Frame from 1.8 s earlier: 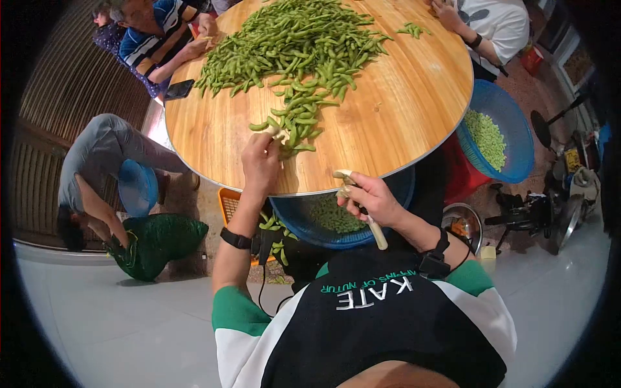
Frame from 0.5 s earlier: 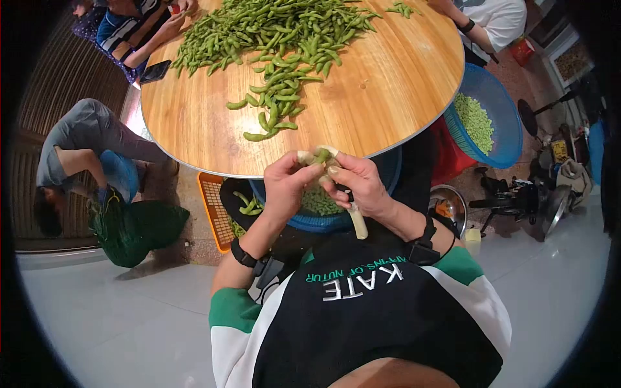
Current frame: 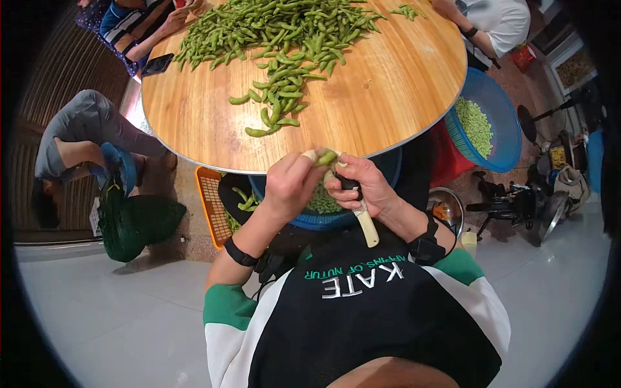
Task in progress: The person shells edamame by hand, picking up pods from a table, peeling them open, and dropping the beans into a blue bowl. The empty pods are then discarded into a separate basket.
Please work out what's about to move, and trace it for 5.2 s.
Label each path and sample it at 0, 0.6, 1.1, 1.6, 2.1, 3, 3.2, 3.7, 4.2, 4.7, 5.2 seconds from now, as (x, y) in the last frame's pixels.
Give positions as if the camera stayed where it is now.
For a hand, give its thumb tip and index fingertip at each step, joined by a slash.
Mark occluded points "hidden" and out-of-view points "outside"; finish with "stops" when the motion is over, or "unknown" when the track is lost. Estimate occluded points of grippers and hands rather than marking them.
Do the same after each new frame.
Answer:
green edamame pod: (327, 158) (328, 163) (331, 181) (327, 189) hidden hidden hidden hidden hidden hidden hidden
green edamame pod: (258, 132) (258, 132) (258, 132) (258, 132) (258, 132) (319, 162) (319, 163) (320, 167) (327, 166) (330, 166) (333, 181)
left hand: (320, 166)/(316, 156) (324, 176)/(321, 178) (327, 185)/(324, 187) (330, 199)/(328, 186) (254, 146)/(245, 140) (317, 174)/(314, 174) (316, 174)/(313, 176) (314, 176)/(312, 173) (320, 175)/(316, 169) (322, 177)/(318, 185) (328, 194)/(324, 195)
right hand: (341, 167)/(325, 162) (334, 174)/(336, 154) (341, 182)/(344, 172) (341, 188)/(342, 180) (331, 193)/(331, 182) (334, 179)/(315, 163) (334, 180)/(314, 164) (332, 181)/(315, 171) (340, 173)/(326, 172) (336, 178)/(336, 159) (338, 184)/(337, 171)

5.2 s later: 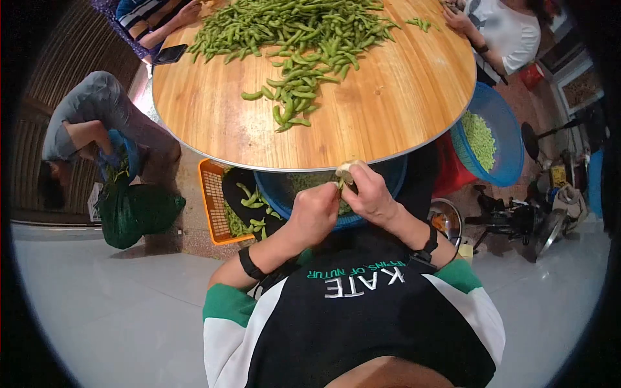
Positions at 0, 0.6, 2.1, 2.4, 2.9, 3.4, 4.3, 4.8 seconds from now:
green edamame pod: (251, 96) (252, 96) (341, 161) (343, 162) (346, 168) (340, 165) (342, 178) (340, 187)
left hand: (336, 194)/(331, 195) (246, 109)/(245, 101) (333, 166)/(335, 163) (335, 166)/(338, 162) (333, 167)/(342, 166) (333, 174)/(331, 164) (337, 186)/(334, 186) (342, 194)/(342, 184)
right hand: (346, 186)/(346, 172) (345, 192)/(345, 179) (353, 180)/(336, 168) (356, 181)/(338, 170) (358, 177)/(342, 167) (353, 172)/(343, 171) (350, 181)/(348, 164) (355, 189)/(357, 181)

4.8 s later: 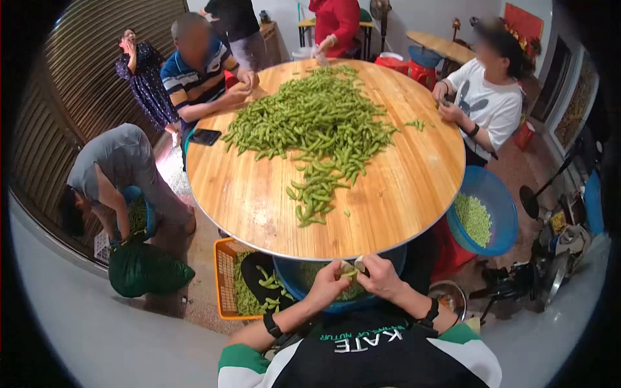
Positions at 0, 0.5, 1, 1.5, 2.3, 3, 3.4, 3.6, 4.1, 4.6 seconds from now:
small knife with cream handle: hidden hidden (377, 284) (366, 251) (373, 285) (375, 293) (380, 300) (380, 300) (371, 298) (381, 297)
green edamame pod: (348, 273) (324, 277) hidden hidden hidden hidden hidden hidden hidden hidden
green edamame pod: hidden hidden hidden (310, 190) (344, 243) (348, 254) (351, 258) (351, 257) (348, 253) (344, 260)
left hand: (350, 278)/(350, 270) (324, 285)/(322, 278) (306, 212)/(304, 207) (312, 188)/(310, 192) (341, 248)/(341, 248) (338, 255)/(346, 251) (345, 265)/(343, 259) (348, 265)/(343, 256) (343, 249)/(341, 254) (342, 264)/(347, 256)
right hand: (361, 273)/(362, 267) (355, 276)/(358, 270) (354, 261)/(352, 259) (353, 203)/(343, 201) (357, 253)/(342, 243) (360, 260)/(346, 254) (361, 260)/(346, 255) (363, 261)/(347, 253) (360, 256)/(347, 253) (355, 270)/(346, 265)

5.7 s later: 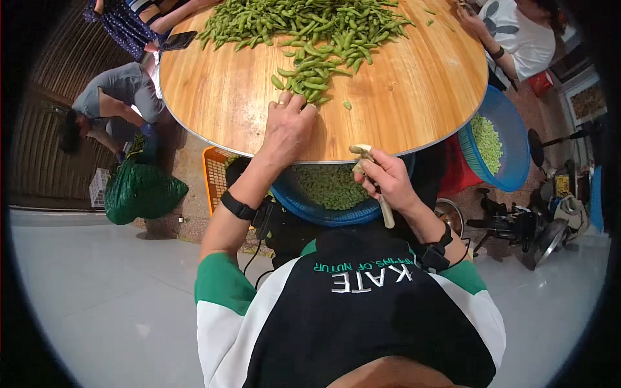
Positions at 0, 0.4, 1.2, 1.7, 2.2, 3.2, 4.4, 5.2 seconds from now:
small knife with cream handle: (384, 207) (378, 207) (382, 215) (378, 221) hidden hidden (380, 216) (377, 214)
green edamame pod: (334, 137) (346, 146) (351, 156) (348, 157) (347, 162) (341, 181) hidden hidden
green edamame pod: (292, 122) (292, 122) (292, 122) (292, 122) (292, 122) (292, 122) (291, 121) (339, 159)
left hand: (303, 118)/(311, 111) (342, 147)/(343, 147) (343, 157)/(344, 153) (344, 166)/(338, 164) (341, 171)/(343, 169) (333, 188)/(329, 172) (283, 133)/(283, 121) (337, 165)/(335, 166)
right hand: (365, 164)/(353, 155) (360, 160)/(346, 149) (363, 166)/(349, 163) (363, 167)/(346, 160) (355, 170)/(360, 151) (351, 188)/(356, 178) (346, 181)/(340, 170) (352, 175)/(338, 155)

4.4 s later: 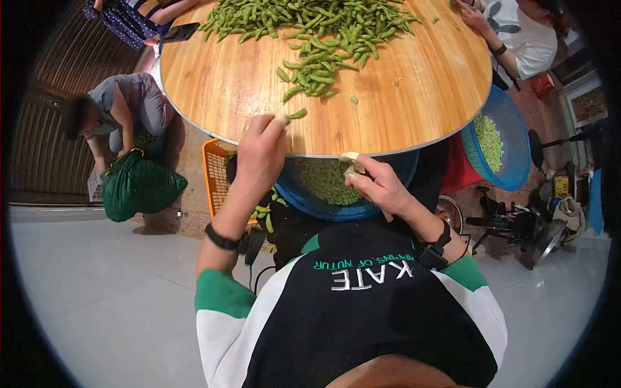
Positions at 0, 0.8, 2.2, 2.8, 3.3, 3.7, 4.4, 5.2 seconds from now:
small knife with cream handle: (386, 212) (383, 210) (382, 225) hidden hidden hidden (382, 215) (382, 217)
green edamame pod: (296, 114) (344, 154) (352, 157) (353, 164) hidden hidden hidden hidden
green edamame pod: (292, 92) (292, 92) (292, 92) (292, 92) (292, 92) (293, 91) (343, 155) (348, 162)
left hand: (289, 126)/(289, 115) (344, 161)/(342, 161) (347, 163)/(344, 159) (351, 171)/(346, 174) (275, 194)/(274, 181) (285, 102)/(282, 97) (335, 162)/(339, 163) (335, 166)/(340, 168)
right hand: (353, 177)/(346, 165) (359, 171)/(344, 150) (368, 169)/(350, 157) (362, 171)/(365, 155) (361, 186)/(359, 173) (361, 183)/(360, 169) (363, 168)/(347, 146) (362, 175)/(345, 160)

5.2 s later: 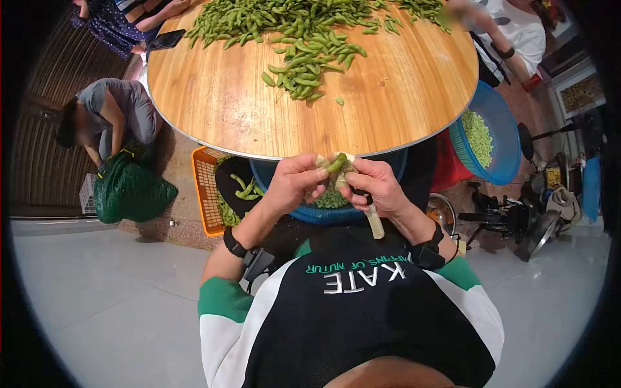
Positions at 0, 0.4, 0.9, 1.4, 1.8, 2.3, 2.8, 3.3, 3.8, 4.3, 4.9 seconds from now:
small knife with cream handle: (373, 216) (376, 217) (373, 204) (373, 208) (373, 208) (374, 209) (379, 213) (373, 201) (370, 209) (372, 213) (372, 220)
green edamame pod: (336, 163) (342, 157) (345, 166) (344, 172) (349, 182) (340, 182) (314, 183) hidden hidden hidden hidden
green edamame pod: (268, 80) (268, 80) (268, 80) (268, 80) (268, 80) (268, 80) (268, 80) (268, 80) (318, 141) (332, 155) (335, 162)
left hand: (323, 168)/(329, 169) (328, 162)/(335, 171) (334, 173)/(339, 181) (336, 177)/(335, 184) (343, 186)/(341, 195) (337, 184)/(339, 192) (303, 184)/(303, 182) (256, 92)/(264, 82) (316, 151)/(316, 144) (333, 166)/(332, 162) (331, 165)/(337, 167)
right hand: (350, 175)/(333, 161) (357, 167)/(342, 170) (351, 174)/(346, 174) (346, 181)/(345, 178) (353, 182)/(351, 175) (348, 179)/(343, 176) (350, 181)/(345, 173) (356, 162)/(348, 157) (346, 166)/(333, 145) (347, 176)/(331, 154) (350, 179)/(334, 164)

